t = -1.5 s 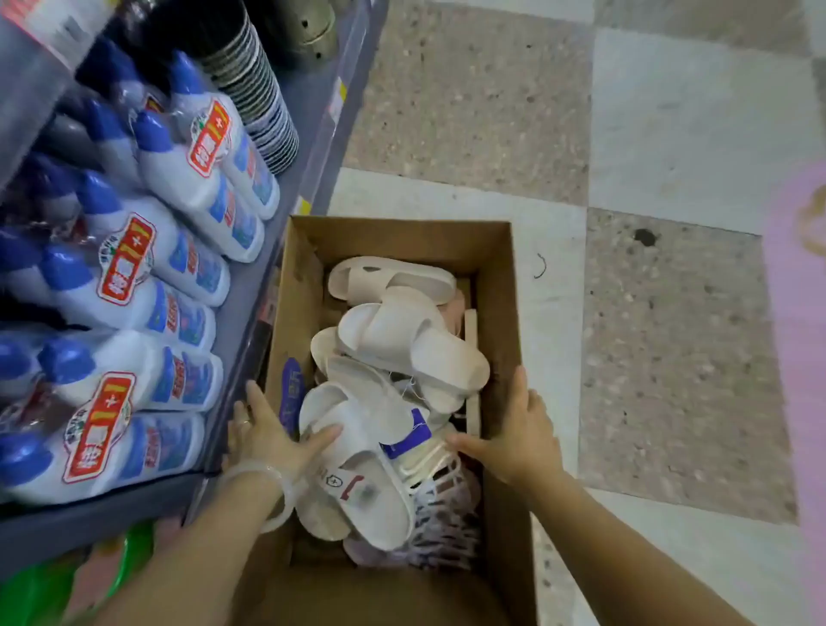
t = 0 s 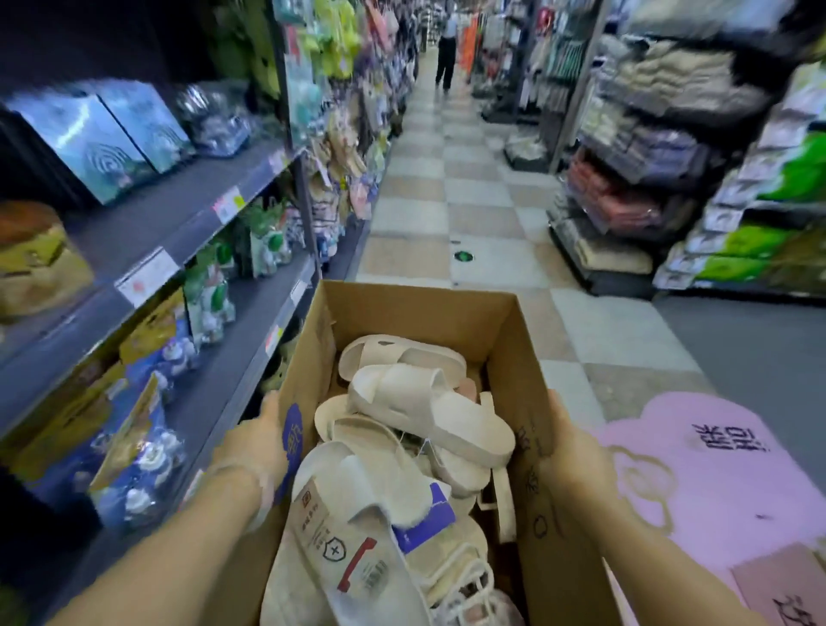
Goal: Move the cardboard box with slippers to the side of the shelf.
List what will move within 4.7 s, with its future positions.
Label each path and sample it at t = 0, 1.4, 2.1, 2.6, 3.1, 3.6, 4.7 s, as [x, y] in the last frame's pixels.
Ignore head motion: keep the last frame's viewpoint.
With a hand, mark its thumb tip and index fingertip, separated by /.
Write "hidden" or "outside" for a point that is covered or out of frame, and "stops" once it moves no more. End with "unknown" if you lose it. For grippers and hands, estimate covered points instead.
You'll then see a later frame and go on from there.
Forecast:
cardboard box: [413, 478] [463, 147] [461, 109] [462, 94] [463, 88] [452, 84] [442, 76]
left hand: [274, 445]/[273, 398] [410, 125]/[408, 112] [425, 100]/[416, 82] [431, 85]/[429, 84] [434, 81]/[431, 80] [429, 79]/[427, 81] [421, 70]/[420, 71]
right hand: [542, 450]/[551, 381] [514, 126]/[519, 106] [494, 96]/[494, 79] [492, 86]/[495, 76] [486, 80]/[489, 71] [471, 80]/[472, 79] [457, 73]/[459, 69]

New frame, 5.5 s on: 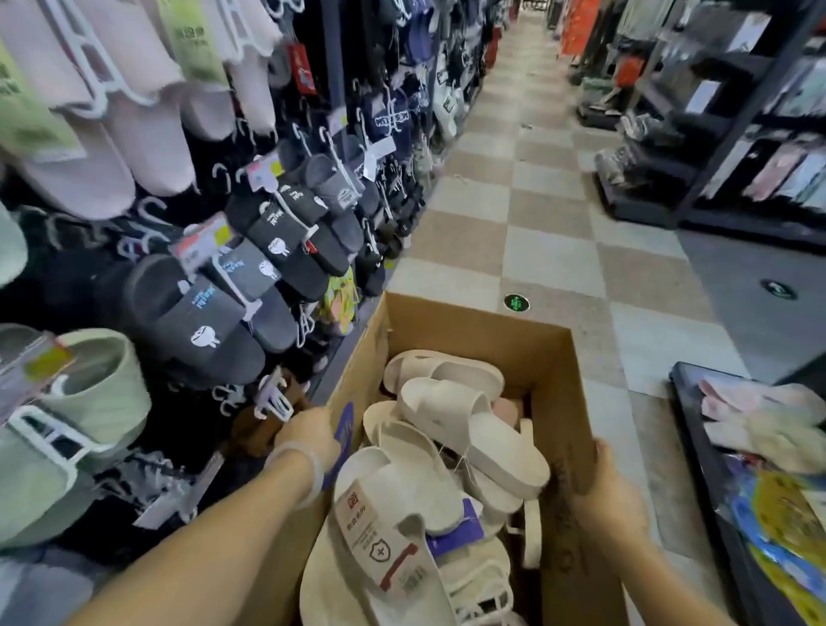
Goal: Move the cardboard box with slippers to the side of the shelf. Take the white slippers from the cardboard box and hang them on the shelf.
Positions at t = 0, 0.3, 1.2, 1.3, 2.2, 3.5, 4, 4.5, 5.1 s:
cardboard box: [454, 478] [459, 386] [437, 320] [434, 325] [431, 328] [428, 345] stops
pair of white slippers: [394, 510] [394, 510] [394, 510] [394, 510] [394, 510] [394, 510] [415, 347] stops
white plastic slipper hanger: hidden hidden hidden hidden hidden hidden [443, 350] [454, 335] [450, 352]
left hand: [332, 432]/[325, 433] [368, 333]/[361, 330] [392, 292]/[383, 292] [390, 302]/[382, 302] [402, 323]/[393, 314] [410, 377]/[406, 379] [416, 364]/[416, 363] [411, 345]/[416, 356] [403, 348]/[410, 357]
right hand: [563, 481]/[585, 445] [545, 391]/[563, 364] [485, 304]/[494, 287] [478, 312]/[486, 296] [461, 332]/[468, 322] [445, 375]/[432, 369] [433, 344]/[443, 348] [448, 331]/[451, 330] [447, 347]/[451, 348]

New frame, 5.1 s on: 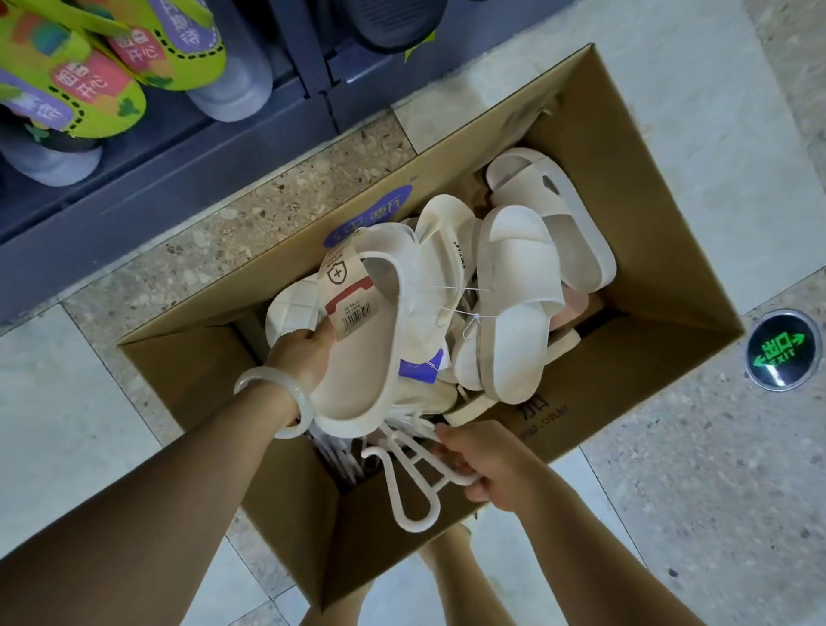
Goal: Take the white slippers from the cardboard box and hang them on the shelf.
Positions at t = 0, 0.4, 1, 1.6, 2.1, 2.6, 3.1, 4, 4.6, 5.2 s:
pair of white slippers: [381, 325] [377, 327] [387, 327] [408, 319] [418, 318] [451, 325] [456, 318] hidden hidden hidden
white plastic slipper hanger: [416, 465] [381, 462] [503, 305] [454, 326] [450, 296] [455, 293] [475, 307] hidden hidden hidden
left hand: [327, 316]/[330, 350] [322, 317]/[322, 343] [335, 320]/[339, 357] [368, 266]/[383, 303] [459, 305]/[423, 231] [442, 234]/[426, 240] [465, 242]/[453, 252] unknown
right hand: [434, 432]/[432, 455] [391, 411]/[396, 428] [547, 310]/[525, 329] [465, 336]/[453, 352] [472, 309]/[458, 322] [553, 283]/[565, 262] [541, 294]/[541, 210] unknown

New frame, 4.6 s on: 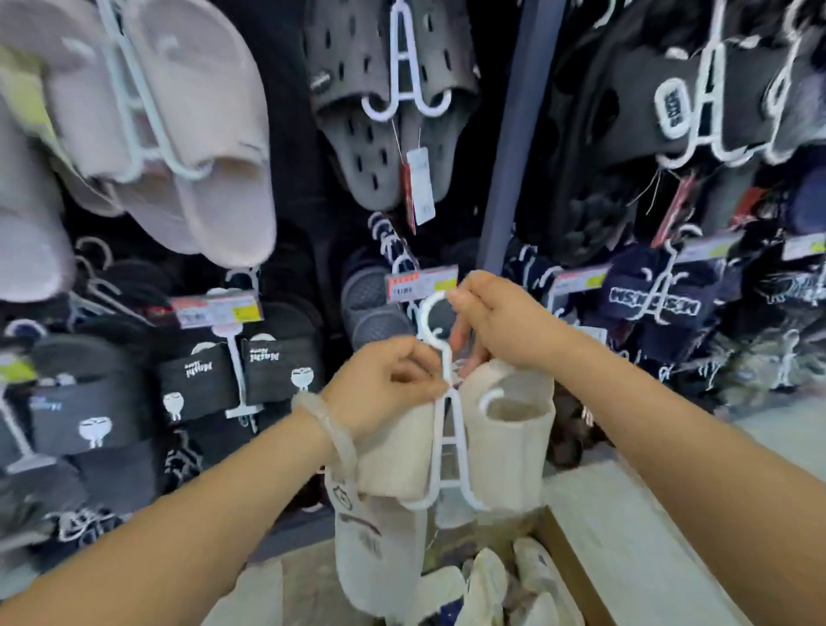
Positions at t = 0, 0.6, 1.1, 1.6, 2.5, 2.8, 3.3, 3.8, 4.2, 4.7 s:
pair of white slippers: [439, 465] [148, 409] hidden hidden hidden hidden outside outside outside outside
white plastic slipper hanger: [447, 413] outside hidden hidden hidden hidden hidden hidden hidden hidden
left hand: [448, 386]/[445, 369] [21, 108]/[66, 118] unknown
right hand: [445, 290]/[460, 313] outside/[39, 67] unknown

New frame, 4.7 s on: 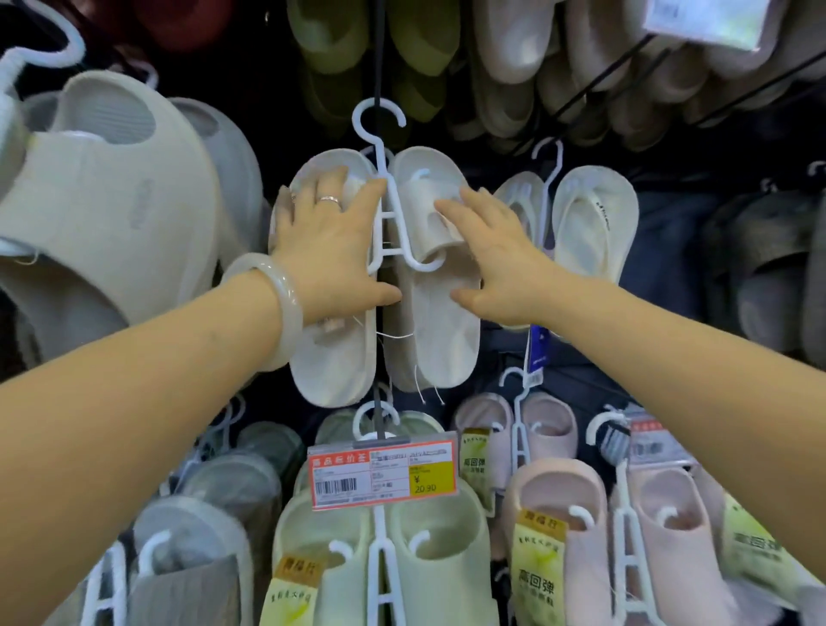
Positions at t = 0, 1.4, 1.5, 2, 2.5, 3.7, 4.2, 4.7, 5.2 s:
left hand: [397, 288]/[384, 171] outside outside outside outside outside outside outside outside
right hand: [452, 287]/[436, 197] outside outside outside outside outside outside outside outside

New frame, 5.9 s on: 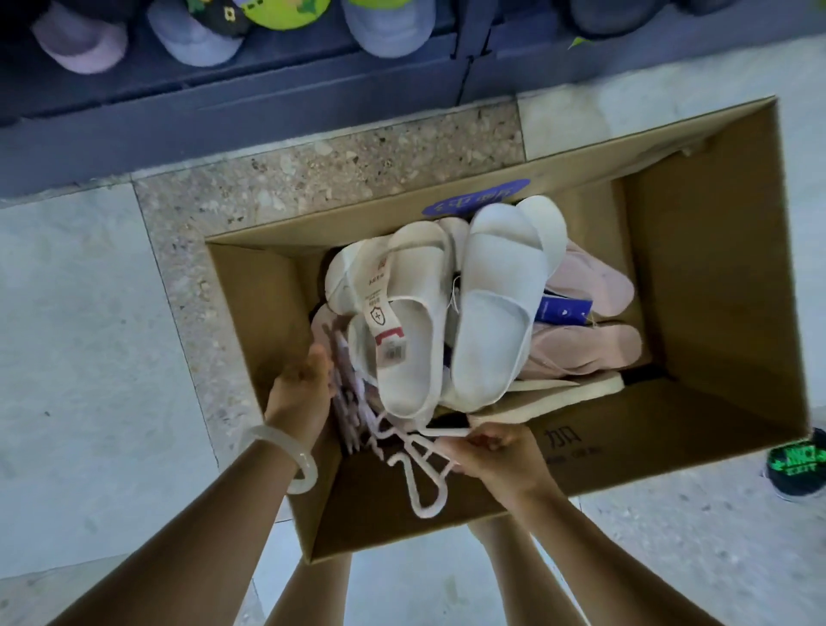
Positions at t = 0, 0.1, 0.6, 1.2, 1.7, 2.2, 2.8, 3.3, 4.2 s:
pair of white slippers: [454, 310] [454, 310] [454, 310] [454, 310] [457, 312] [452, 305] [479, 308] [482, 310] [467, 336]
white plastic slipper hanger: [419, 458] [444, 466] [451, 384] [488, 337] [444, 346] [446, 304] [476, 291] [477, 296] [469, 295]
left hand: [316, 337]/[338, 366] [318, 340]/[341, 372] [425, 345]/[445, 353] [407, 289]/[399, 294] [410, 273]/[414, 242] [436, 244]/[429, 261] [458, 217]/[430, 219] [459, 205]/[461, 225] [462, 204]/[469, 228]
right hand: [434, 442]/[448, 458] [471, 431]/[487, 455] [497, 434]/[527, 445] [494, 372]/[482, 379] [449, 382]/[444, 385] [454, 342]/[448, 347] [491, 327]/[486, 334] [526, 289]/[571, 247] [476, 223]/[478, 234]

